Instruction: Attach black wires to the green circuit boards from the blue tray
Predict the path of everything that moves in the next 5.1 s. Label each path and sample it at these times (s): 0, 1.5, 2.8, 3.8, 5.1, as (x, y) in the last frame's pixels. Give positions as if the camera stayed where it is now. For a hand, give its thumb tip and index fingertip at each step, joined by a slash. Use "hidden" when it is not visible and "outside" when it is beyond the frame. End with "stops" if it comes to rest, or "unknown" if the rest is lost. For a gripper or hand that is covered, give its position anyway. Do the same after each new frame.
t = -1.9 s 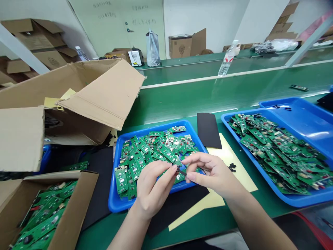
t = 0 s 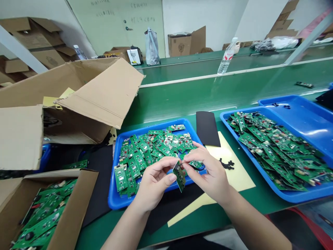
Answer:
small green circuit board: (179, 176) (177, 165) (144, 167) (177, 168) (178, 165)
black foam strip: (183, 167) (194, 164) (167, 156) (197, 193) (180, 168)
left hand: (177, 178)/(179, 163) (174, 173)/(180, 168) (144, 164)/(146, 165) (171, 173)/(174, 167) (178, 177)/(177, 159)
right hand: (186, 164)/(184, 165) (231, 135)/(222, 124) (214, 142)/(210, 136) (180, 175)/(173, 163) (182, 173)/(176, 156)

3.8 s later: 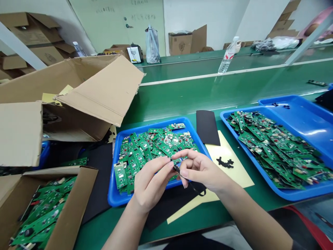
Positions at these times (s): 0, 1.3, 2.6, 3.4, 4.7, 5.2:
black foam strip: (197, 190) (180, 166) (180, 167) (167, 158) (168, 165) (168, 161)
left hand: (170, 170)/(174, 164) (177, 174)/(177, 156) (177, 168)/(183, 164) (167, 163)/(167, 155) (163, 167)/(166, 165) (163, 163)/(166, 162)
right hand: (180, 172)/(173, 161) (182, 170)/(176, 153) (183, 166)/(170, 155) (176, 169)/(178, 176) (180, 171)/(174, 175) (180, 171)/(176, 179)

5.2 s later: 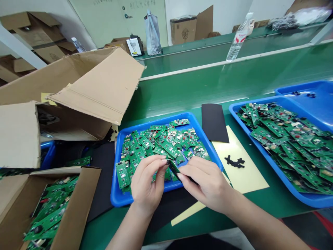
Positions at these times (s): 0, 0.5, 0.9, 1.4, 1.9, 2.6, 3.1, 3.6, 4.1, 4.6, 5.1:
small green circuit board: (174, 170) (175, 170) (175, 171) (175, 171) (175, 167) (257, 129) hidden hidden hidden hidden hidden
black foam strip: (169, 162) (170, 162) (169, 163) (168, 163) (166, 158) (162, 153) (167, 158) (167, 158) (170, 179) (177, 157) (182, 143)
left hand: (164, 164)/(168, 164) (164, 165)/(167, 163) (163, 165)/(168, 163) (163, 165)/(165, 163) (162, 161)/(165, 159) (162, 157)/(164, 154) (168, 161)/(172, 160) (169, 165)/(175, 167) (174, 166)/(184, 176) (177, 163)/(187, 167) (163, 148)/(160, 143)
right hand: (182, 175)/(179, 182) (182, 174)/(179, 181) (182, 175)/(179, 184) (182, 175)/(179, 181) (180, 172)/(178, 177) (257, 133)/(245, 139) (301, 124)/(292, 123) (177, 164)/(165, 151) (191, 148)/(179, 140) (178, 158)/(178, 161) (179, 148)/(182, 147)

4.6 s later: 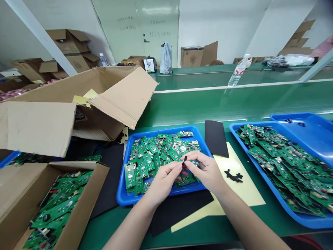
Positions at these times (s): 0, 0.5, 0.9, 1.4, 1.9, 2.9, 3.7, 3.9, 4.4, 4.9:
black foam strip: (184, 162) (190, 150) (187, 153) (192, 158) (194, 162) (185, 157) (186, 156) (187, 157) (181, 154) (190, 147)
small green circuit board: hidden hidden (176, 157) (178, 162) (181, 168) (180, 166) (182, 163) (183, 163) (181, 160) (183, 161)
left hand: (185, 167)/(192, 172) (171, 154)/(167, 150) (178, 157)/(174, 151) (180, 156)/(177, 161) (184, 159)/(181, 165) (182, 158)/(184, 166) (184, 158)/(180, 168) (185, 158)/(179, 169) (180, 156)/(182, 165) (185, 159)/(187, 169)
right hand: (186, 163)/(185, 165) (187, 154)/(189, 154) (189, 153)/(185, 152) (189, 157)/(186, 155) (189, 158)/(188, 163) (187, 159)/(187, 164) (191, 155)/(188, 157) (191, 156)/(187, 156) (194, 158)/(190, 157) (189, 159)/(187, 158)

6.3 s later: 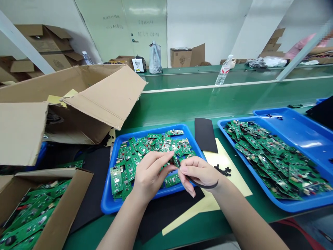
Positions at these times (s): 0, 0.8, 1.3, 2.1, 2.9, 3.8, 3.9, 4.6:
black foam strip: (204, 186) (210, 188) (186, 168) (183, 155) (184, 162) (194, 179) (193, 178) (197, 180)
small green circuit board: (175, 160) (179, 171) (178, 172) (176, 174) (179, 182) (177, 161) stops
left hand: (174, 165)/(176, 155) (182, 180)/(183, 166) (180, 175)/(180, 162) (176, 171)/(182, 166) (183, 177)/(182, 186) (168, 162)/(176, 154) (169, 162)/(175, 154) (176, 168)/(181, 155)
right hand: (179, 169)/(183, 184) (180, 175)/(185, 187) (178, 165)/(187, 171) (188, 157)/(183, 159) (191, 160)/(179, 160) (181, 166)/(172, 156) (181, 166)/(172, 157) (182, 169)/(169, 155)

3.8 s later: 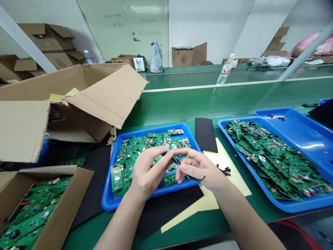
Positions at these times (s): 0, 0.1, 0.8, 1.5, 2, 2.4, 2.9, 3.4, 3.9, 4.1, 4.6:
black foam strip: (193, 178) (192, 177) (195, 179) (190, 179) (180, 161) (178, 162) (179, 165) (173, 156) (167, 154) (170, 155) hidden
small green circuit board: (175, 160) (174, 160) (176, 162) (176, 160) (178, 165) (180, 174) (179, 170) (177, 166) (173, 166) (172, 170) (174, 165)
left hand: (167, 161)/(175, 154) (168, 161)/(174, 153) (175, 167)/(180, 154) (175, 164)/(180, 153) (178, 170)/(183, 151) (178, 169)/(182, 160) (180, 169)/(184, 165) (177, 161)/(177, 155) (172, 158)/(169, 153) (171, 158)/(168, 155) (167, 156)/(165, 157)
right hand: (179, 165)/(171, 155) (180, 165)/(171, 156) (181, 168)/(168, 154) (179, 165)/(173, 147) (182, 166)/(175, 146) (182, 166)/(174, 144) (183, 167)/(172, 147) (185, 159)/(178, 152) (176, 167)/(180, 173) (175, 169)/(181, 174) (170, 167)/(173, 168)

